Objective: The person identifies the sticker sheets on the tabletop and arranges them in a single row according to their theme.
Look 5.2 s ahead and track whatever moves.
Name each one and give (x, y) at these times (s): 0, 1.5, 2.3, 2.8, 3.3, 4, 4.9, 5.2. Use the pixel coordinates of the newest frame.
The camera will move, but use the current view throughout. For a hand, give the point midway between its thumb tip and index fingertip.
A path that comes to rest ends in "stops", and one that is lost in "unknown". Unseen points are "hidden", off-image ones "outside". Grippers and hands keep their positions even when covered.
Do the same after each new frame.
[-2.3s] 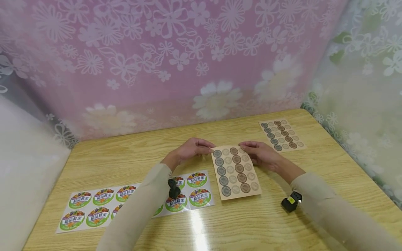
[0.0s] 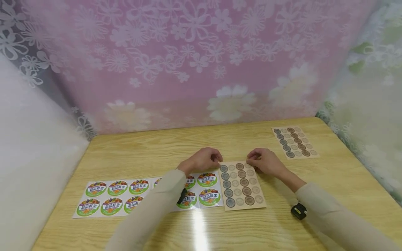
brown sheet of round stickers: (295, 142) (295, 142) (295, 142) (295, 142) (294, 143) (273, 150) stops
left hand: (225, 164) (226, 147) (250, 145) (265, 149) (269, 154) (256, 152) (255, 138) (257, 138)
right hand: (250, 159) (268, 150) (299, 133) (301, 133) (292, 135) (271, 142) (278, 134) (277, 134)

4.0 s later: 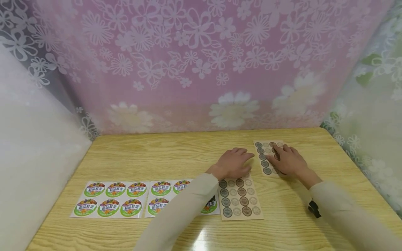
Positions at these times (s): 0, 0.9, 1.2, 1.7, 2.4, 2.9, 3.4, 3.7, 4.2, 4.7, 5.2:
brown sheet of round stickers: (274, 158) (274, 160) (275, 160) (274, 160) (276, 161) (276, 161) (275, 164) (279, 168) (278, 182) (279, 190) (279, 192)
left hand: (257, 159) (256, 145) (258, 145) (258, 145) (258, 146) (259, 144) (259, 145) (262, 148) (262, 157) (261, 166) (260, 167)
right hand: (273, 150) (280, 142) (279, 142) (279, 143) (277, 144) (277, 143) (281, 145) (283, 145) (285, 158) (284, 164) (282, 165)

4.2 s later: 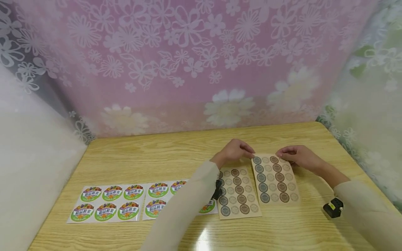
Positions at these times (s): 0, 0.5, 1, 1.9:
brown sheet of round stickers: (274, 178) (276, 187) stops
left hand: (258, 155) (257, 163) (256, 164) (242, 152)

